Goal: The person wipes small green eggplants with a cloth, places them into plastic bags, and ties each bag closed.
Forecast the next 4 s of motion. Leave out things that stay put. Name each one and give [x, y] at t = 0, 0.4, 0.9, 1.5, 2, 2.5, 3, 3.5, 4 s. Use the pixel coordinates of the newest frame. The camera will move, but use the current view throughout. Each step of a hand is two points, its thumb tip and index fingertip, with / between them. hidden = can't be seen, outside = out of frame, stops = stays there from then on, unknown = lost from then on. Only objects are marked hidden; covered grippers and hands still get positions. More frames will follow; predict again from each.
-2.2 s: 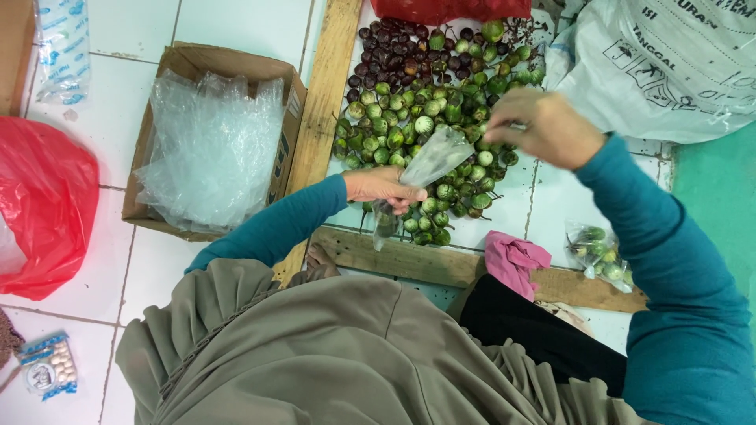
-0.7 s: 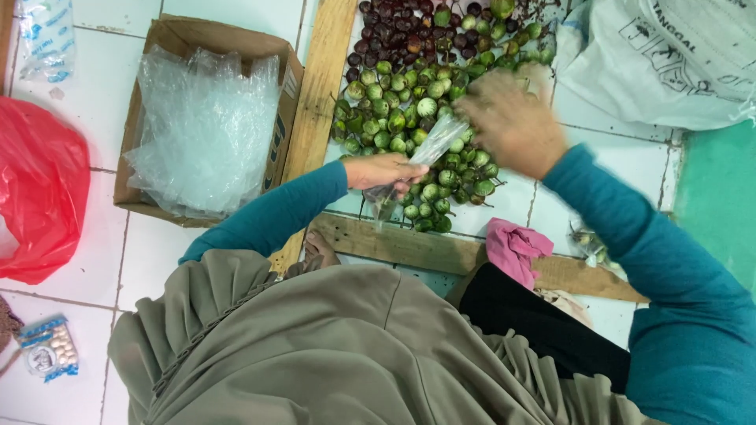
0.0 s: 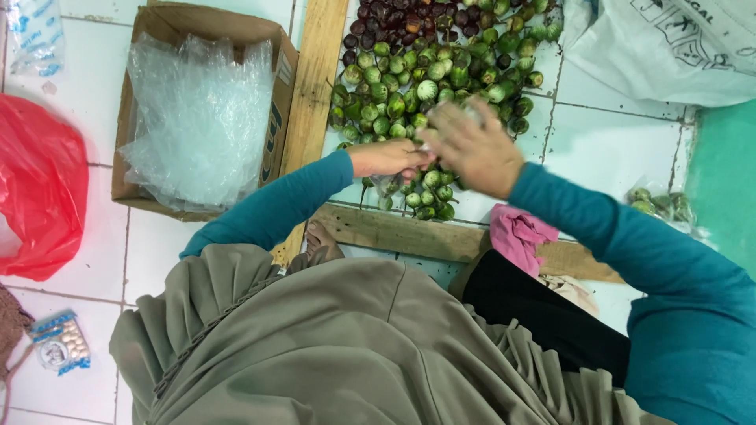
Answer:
clear plastic bag of eggplants: [408, 169] [430, 155] [431, 140] [432, 135] [435, 144] [438, 143] [444, 146] [446, 151] [439, 153]
left hand: [431, 155]/[421, 175] [428, 142]/[440, 145] [431, 118]/[444, 94] [435, 122]/[429, 119] [434, 122]/[432, 119] [435, 119]/[431, 122] [437, 122]/[445, 127] [444, 129]/[442, 121] [437, 130]/[443, 111]
right hand: [432, 155]/[415, 128] [442, 166]/[447, 166] [447, 112]/[443, 117] [443, 125]/[439, 123] [445, 120]/[450, 116] [448, 130]/[450, 89] [441, 131]/[442, 115] [447, 119]/[456, 118] [442, 129]/[444, 122]

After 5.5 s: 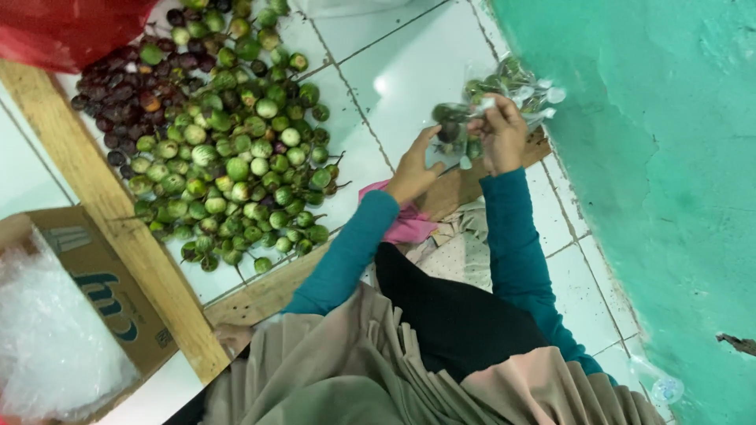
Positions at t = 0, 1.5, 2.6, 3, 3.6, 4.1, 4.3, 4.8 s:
clear plastic bag of eggplants: [458, 128] [430, 137] hidden hidden hidden hidden hidden hidden
pink cloth: [404, 220] [354, 176] [165, 130] [96, 205] [129, 256] [108, 293] [75, 262] [135, 258]
small green eggplant: hidden hidden [221, 149] [199, 158] [158, 175] [124, 222] [118, 199] [156, 213]
left hand: [442, 165]/[440, 124] [152, 241]/[167, 222] [233, 160]/[208, 144] [164, 155]/[136, 144] [183, 184]/[130, 155] [146, 239]/[122, 184] [88, 222]/[102, 165] [147, 222]/[170, 196]
right hand: [490, 109]/[487, 96] [344, 162]/[331, 149] [150, 93]/[142, 69] [126, 178]/[93, 146] [92, 174]/[106, 168] [125, 236]/[105, 229] [107, 204]/[39, 164] [137, 208]/[116, 187]

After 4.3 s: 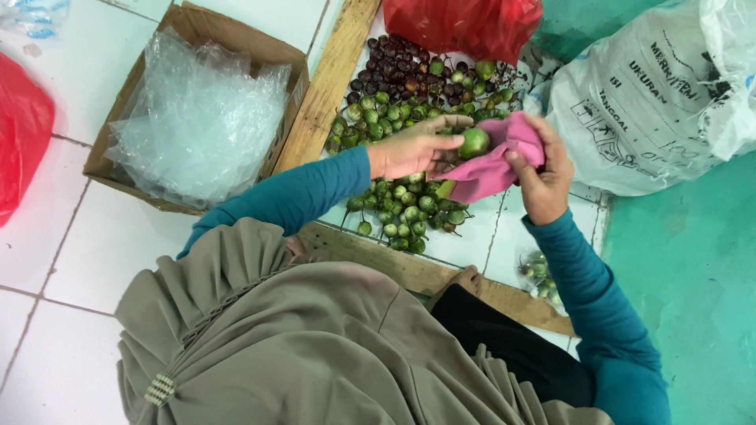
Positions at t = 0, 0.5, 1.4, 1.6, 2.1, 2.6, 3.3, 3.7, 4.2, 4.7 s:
pink cloth: [496, 159] [477, 179] [470, 161] [482, 184] [476, 145] [500, 171] [478, 188] [471, 177] [508, 175] [487, 169]
small green eggplant: [472, 143] [460, 163] [454, 170] [463, 173] [465, 170] [468, 167] [465, 167] [458, 169] [457, 173] [469, 170]
left hand: [465, 140]/[471, 121] [461, 164]/[470, 163] [460, 156]/[462, 156] [469, 158]/[465, 160] [452, 158]/[457, 157] [467, 160]/[471, 153] [470, 173]/[461, 137] [466, 187]/[456, 128] [454, 191]/[462, 118] [472, 187]/[481, 119]
right hand: [507, 148]/[527, 113] [479, 157]/[485, 140] [464, 168]/[475, 150] [483, 152]/[495, 140] [450, 186]/[457, 147] [508, 145]/[524, 139] [479, 156]/[493, 144] [468, 176]/[460, 151] [549, 146]/[525, 127] [498, 139]/[501, 118]

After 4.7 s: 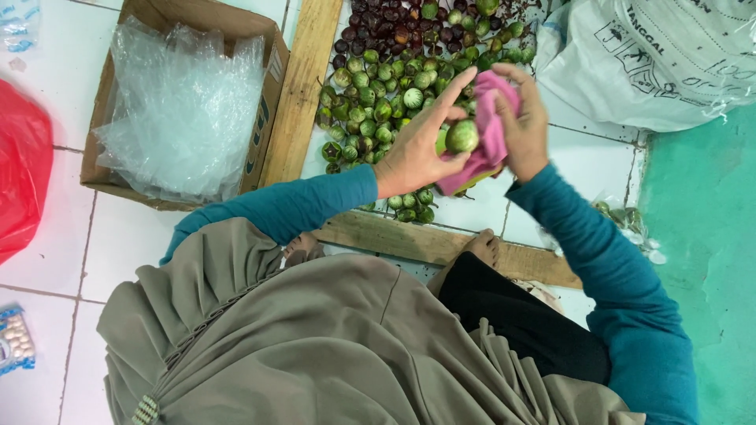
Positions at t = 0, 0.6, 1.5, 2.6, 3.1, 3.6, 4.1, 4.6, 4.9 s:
pink cloth: [487, 130] [460, 151] [473, 139] [478, 213] stops
small green eggplant: [462, 136] [441, 145] hidden hidden [389, 118] [408, 115] [461, 100] [454, 125] [454, 123]
clear plastic bag: hidden hidden hidden hidden [271, 60] [264, 48] [418, 101] [432, 132] [419, 148]
left hand: [469, 154]/[467, 75] [472, 165]/[461, 79] [468, 169]/[458, 76] [390, 143]/[365, 101] [271, 67]/[249, 44] [274, 42]/[256, 52] [406, 120]/[393, 116] [432, 155]/[422, 138] [443, 125]/[440, 120]
right hand: [494, 94]/[495, 68] [460, 129]/[462, 102] [463, 137]/[466, 108] [393, 152]/[368, 128] [366, 129]/[367, 106] [391, 121]/[391, 95] [471, 97]/[463, 65] [473, 105]/[457, 100] [469, 106]/[454, 99]

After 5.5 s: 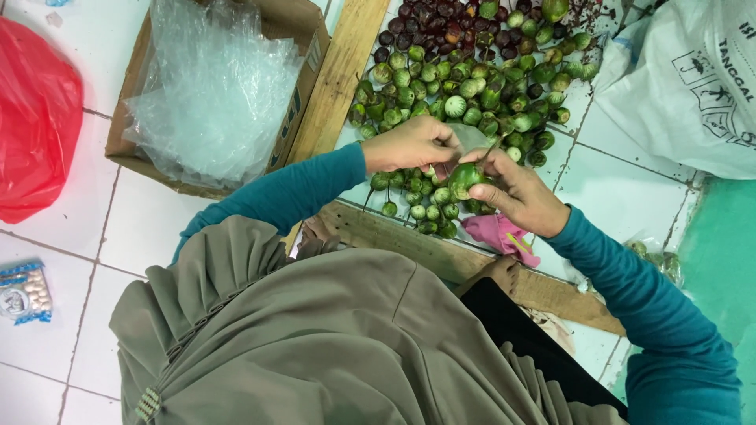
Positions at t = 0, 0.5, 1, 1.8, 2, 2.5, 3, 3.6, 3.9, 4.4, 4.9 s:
pink cloth: [500, 235] [500, 235] [500, 235] [500, 235] [500, 235] [500, 235] [496, 232] [520, 217] [498, 151] [524, 162] [515, 140]
small green eggplant: [465, 181] [455, 202] [486, 163] [475, 177] [429, 137] [383, 128] [345, 120] stops
clear plastic bag: [465, 148] [471, 143] [467, 167] [431, 170] [399, 152] [384, 110] [388, 119] stops
small green eggplant: hidden hidden hidden hidden hidden hidden hidden [443, 164] [453, 157] [473, 145] [476, 164]
left hand: [462, 156]/[461, 160] [477, 167]/[466, 163] [456, 162]/[467, 150] [436, 144]/[451, 135] [410, 127]/[426, 117] [389, 145]/[394, 156] [381, 177]/[386, 162] [447, 157]/[440, 167] [483, 169]/[478, 175] [489, 156]/[479, 141] [492, 182]/[485, 154]
right hand: [474, 188]/[468, 159] [449, 217]/[446, 183] [486, 175]/[494, 146] [459, 183]/[457, 152] [435, 167]/[426, 154] [424, 121]/[417, 104] [500, 258]/[496, 229] [529, 203]/[529, 198] [475, 174]/[486, 139] [564, 133]/[516, 130] [522, 116]/[559, 88]

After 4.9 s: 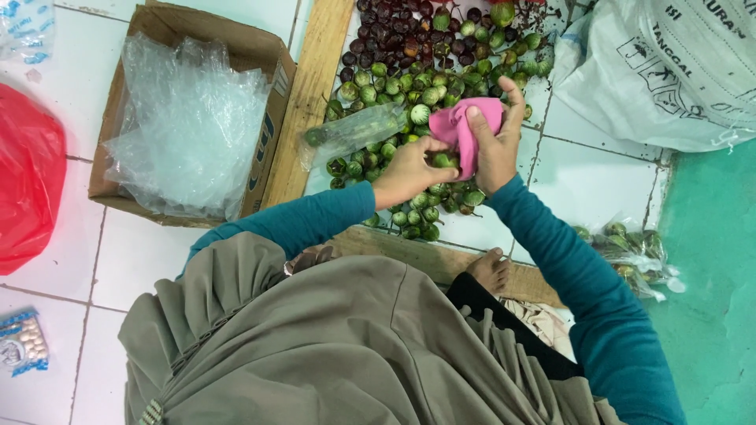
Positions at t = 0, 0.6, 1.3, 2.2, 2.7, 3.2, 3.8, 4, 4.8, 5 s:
pink cloth: [464, 132] [467, 141] [472, 156] [471, 155] [472, 159] [455, 167] [453, 168] [455, 173] [471, 239] [471, 239]
small green eggplant: [441, 162] [437, 147] hidden [449, 163] [452, 167] hidden hidden hidden [413, 161] [418, 132]
left hand: [457, 176]/[449, 151] [444, 157]/[433, 111] [462, 169]/[462, 98] [460, 182]/[462, 110] [453, 184]/[458, 111] [447, 167]/[443, 140] [437, 160]/[442, 172] [442, 160]/[441, 169] [418, 143]/[423, 156] [412, 114]/[418, 131]
right hand: [471, 110]/[502, 81] [481, 114]/[498, 90] [450, 157]/[458, 132] [465, 139]/[472, 124] [457, 143]/[471, 125] [453, 174]/[456, 153] [442, 196]/[435, 177] [448, 190]/[450, 170] [422, 178]/[419, 150] [432, 130]/[423, 121]

